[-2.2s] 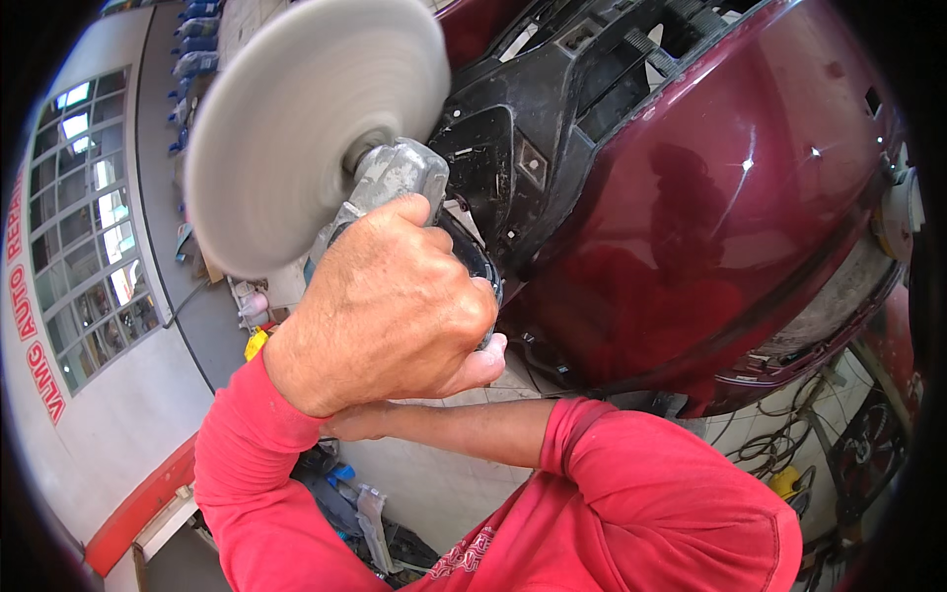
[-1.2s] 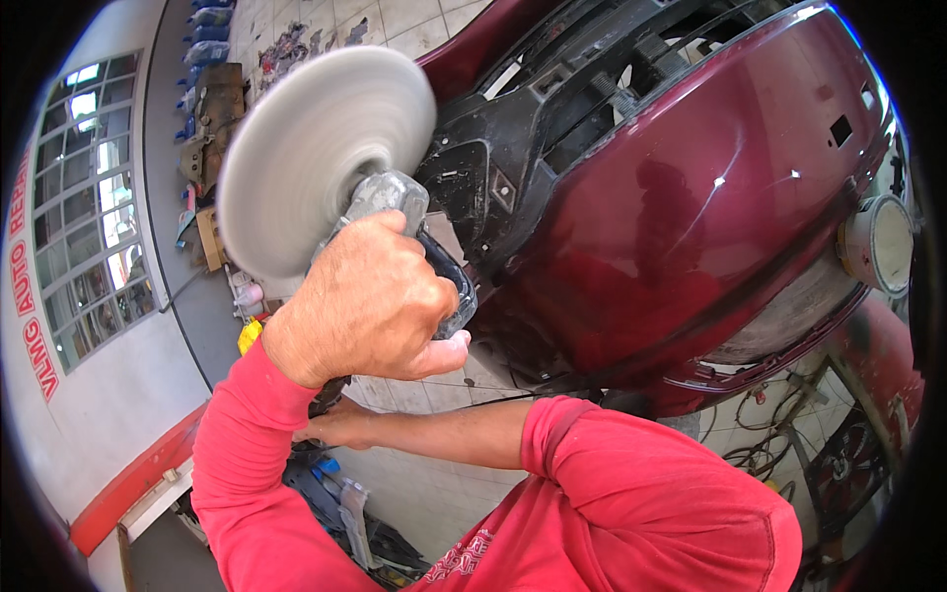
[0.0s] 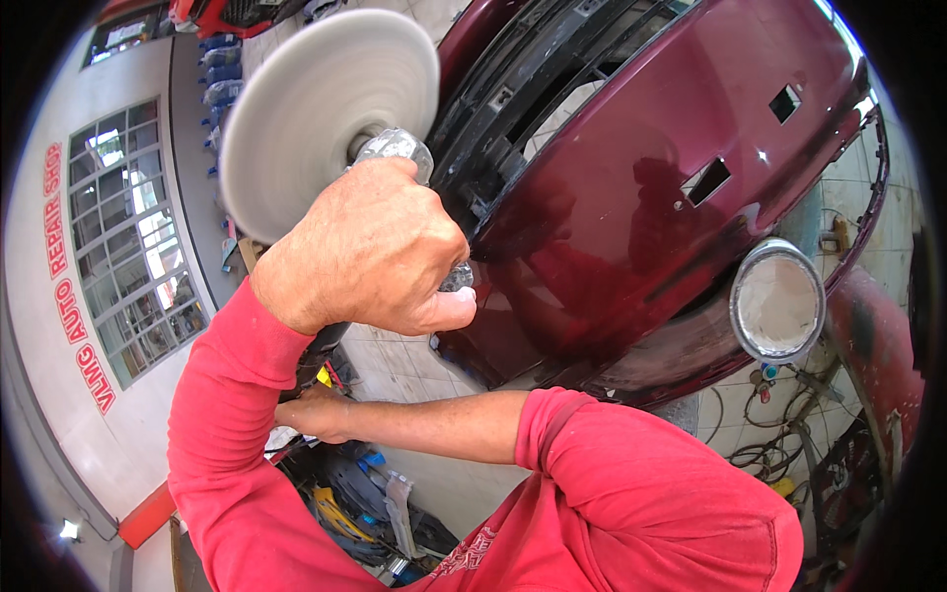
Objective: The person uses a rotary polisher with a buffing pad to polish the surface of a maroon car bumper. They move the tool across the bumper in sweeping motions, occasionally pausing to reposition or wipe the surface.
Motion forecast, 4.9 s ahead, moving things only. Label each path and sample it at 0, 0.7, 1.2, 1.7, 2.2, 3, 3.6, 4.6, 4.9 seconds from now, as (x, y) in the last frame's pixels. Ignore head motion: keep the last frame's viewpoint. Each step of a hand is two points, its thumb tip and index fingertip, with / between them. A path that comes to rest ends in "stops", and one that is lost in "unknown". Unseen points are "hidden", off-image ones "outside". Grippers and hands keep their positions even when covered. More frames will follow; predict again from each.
teal rotary polisher with buffing pad: (363, 170) (419, 83) (443, 55) outside outside outside (475, 70) outside outside
left hand: (444, 287)/(405, 262) (555, 166)/(508, 134) (647, 61)/(593, 27) (691, 26)/outside outside outside (624, 56)/(581, 29) outside unknown
right hand: (257, 424)/(253, 414) (243, 377)/(232, 358) (224, 303)/(218, 273) (205, 214)/(199, 197) (208, 30)/(249, 48) outside (237, 227)/(230, 220) outside outside

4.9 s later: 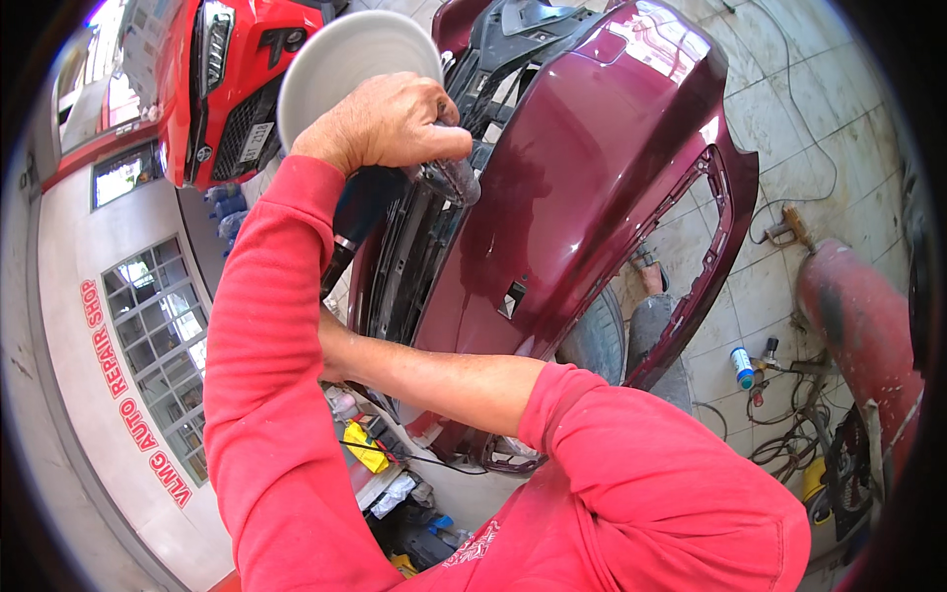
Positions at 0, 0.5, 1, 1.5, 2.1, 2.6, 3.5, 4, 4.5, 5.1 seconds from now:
teal rotary polisher with buffing pad: (373, 181) (401, 101) (401, 89) (383, 127) (375, 163) (375, 189) (360, 233) (362, 214) (345, 276) (343, 280)
left hand: (454, 145)/(434, 134) (495, 53)/(468, 59) (493, 40)/(470, 51) (480, 94)/(446, 84) (473, 133)/(444, 123) (470, 158)/(447, 138) (426, 268)/(408, 256) (436, 246)/(415, 238) (403, 310)/(382, 306) (412, 316)/(394, 309)
right hand: (259, 311)/(253, 302) (270, 224)/(266, 221) (269, 224)/(275, 213) (261, 234)/(250, 238) (248, 283)/(243, 284) (246, 298)/(252, 291) (251, 413)/(253, 384) (259, 390)/(256, 377) (277, 439)/(277, 427) (280, 436)/(271, 441)

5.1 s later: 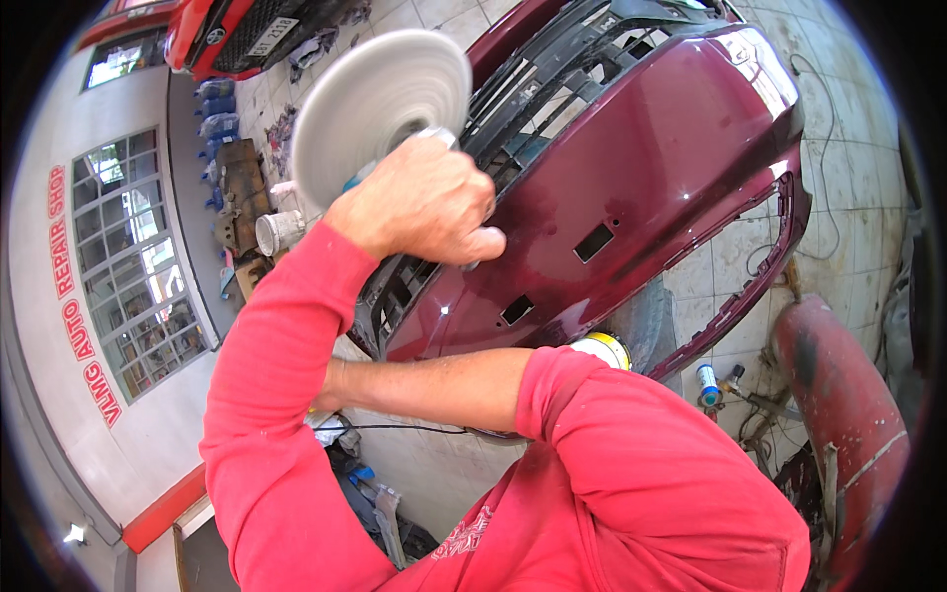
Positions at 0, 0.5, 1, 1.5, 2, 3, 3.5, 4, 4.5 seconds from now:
teal rotary polisher with buffing pad: (392, 166) (396, 167) (414, 142) (397, 189) (341, 272) (334, 339) (410, 188) (525, 48) (343, 258)
left hand: (481, 230)/(452, 218) (483, 230)/(450, 214) (509, 209)/(478, 187) (486, 227)/(452, 207) (402, 317)/(383, 306) (265, 303)/(275, 290) (315, 93)/(338, 82) outside (274, 220)/(283, 203)
right hand: (245, 363)/(229, 367) (240, 327)/(229, 348) (241, 305)/(222, 320) (242, 332)/(219, 342) (274, 417)/(263, 409) (399, 445)/(432, 414) (480, 349)/(514, 346) (627, 199)/(633, 226) (423, 354)/(480, 348)

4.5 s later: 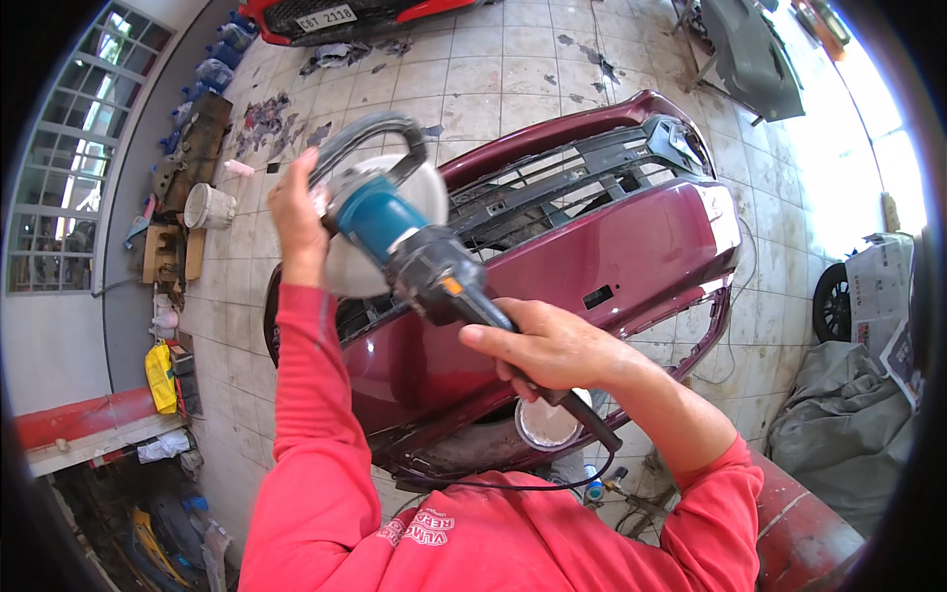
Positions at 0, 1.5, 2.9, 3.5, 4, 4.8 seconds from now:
teal rotary polisher with buffing pad: (382, 222) (245, 336) (343, 477) (345, 465) (369, 464) (347, 467)
left hand: (305, 157)/(316, 150) (201, 286)/(210, 270) (304, 466)/(309, 461) (283, 455)/(285, 437) (307, 445)/(307, 425) (291, 458)/(300, 444)
right hand: (464, 332)/(497, 352) (309, 445)/(334, 416) (433, 543)/(441, 511) (444, 540)/(455, 493) (475, 539)/(489, 502) (458, 522)/(470, 485)

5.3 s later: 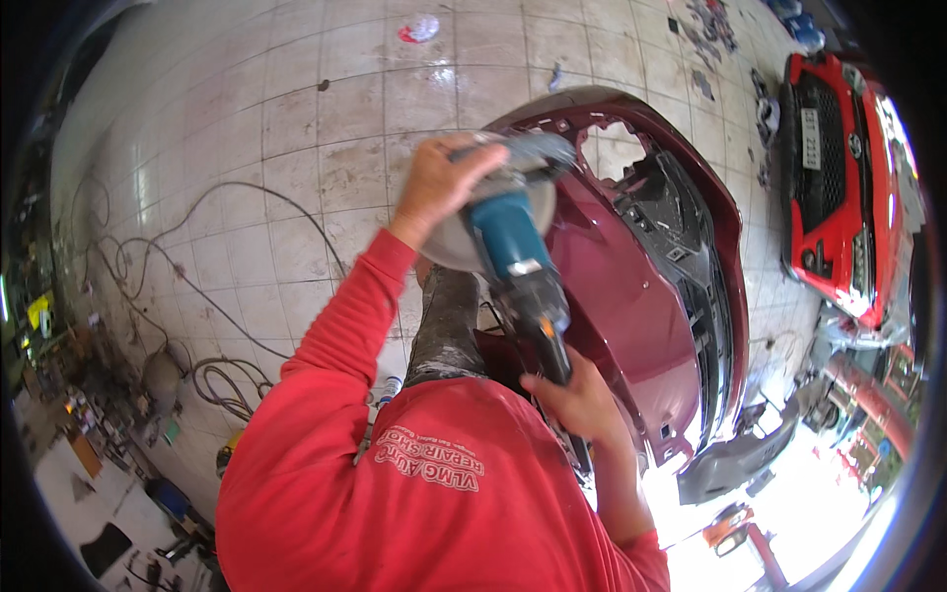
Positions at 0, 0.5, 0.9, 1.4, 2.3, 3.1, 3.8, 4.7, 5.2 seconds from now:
teal rotary polisher with buffing pad: (507, 234) (473, 182) (605, 308) (627, 335) (449, 139) (553, 87) (517, 94) (694, 148) (524, 102)
left hand: (501, 152)/(499, 157) (455, 103)/(455, 108) (642, 238)/(631, 225) (674, 296)/(671, 269) (428, 87)/(429, 92) (558, 30)/(558, 34) (523, 38)/(520, 44) (728, 95)/(726, 96) (536, 42)/(533, 47)
right hand: (528, 379)/(542, 356) (490, 311)/(509, 305) (573, 442)/(583, 427) (570, 467)/(577, 442) (474, 246)/(485, 243) (551, 179)/(565, 190) (525, 173)/(537, 189) (658, 255)/(659, 267) (532, 196)/(545, 210)

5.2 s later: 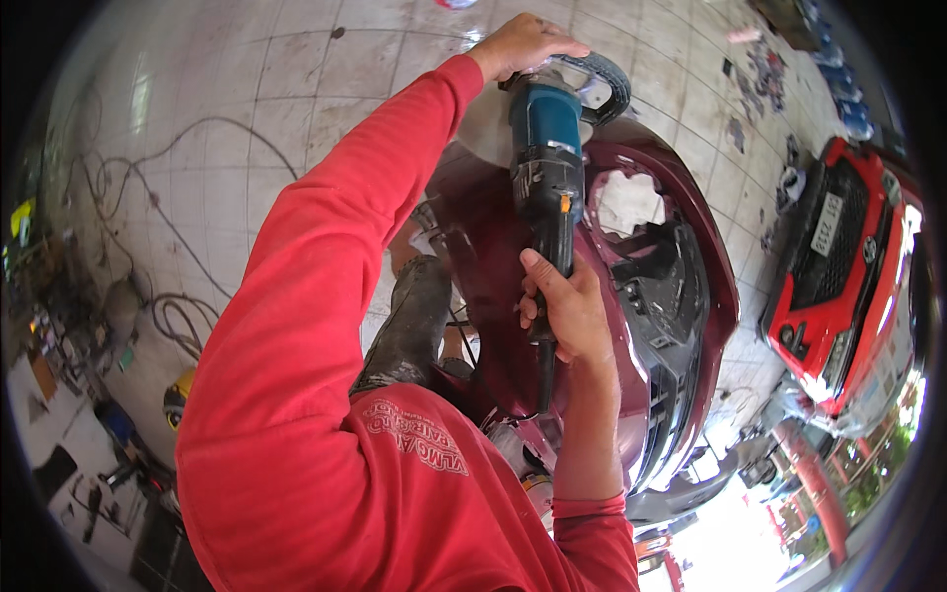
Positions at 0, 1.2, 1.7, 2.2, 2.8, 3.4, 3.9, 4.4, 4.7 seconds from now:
teal rotary polisher with buffing pad: (546, 126) (396, 241) (383, 217) (433, 356) (426, 353) (310, 230) (387, 234) (460, 332) (548, 430)
left hand: (582, 54)/(575, 57) (350, 174)/(357, 172) (352, 156)/(357, 156) (394, 331)/(398, 298) (396, 309)/(399, 280) (273, 159)/(281, 141) (362, 138)/(375, 131) (531, 359)/(536, 315) (634, 470)/(635, 448)
right hand: (524, 252)/(535, 266) (438, 385)/(465, 336) (420, 347)/(443, 307) (486, 479)/(499, 440) (465, 469)/(475, 437) (300, 365)/(332, 337) (337, 360)/(352, 338) (317, 393)/(340, 365) (363, 450)/(363, 403)

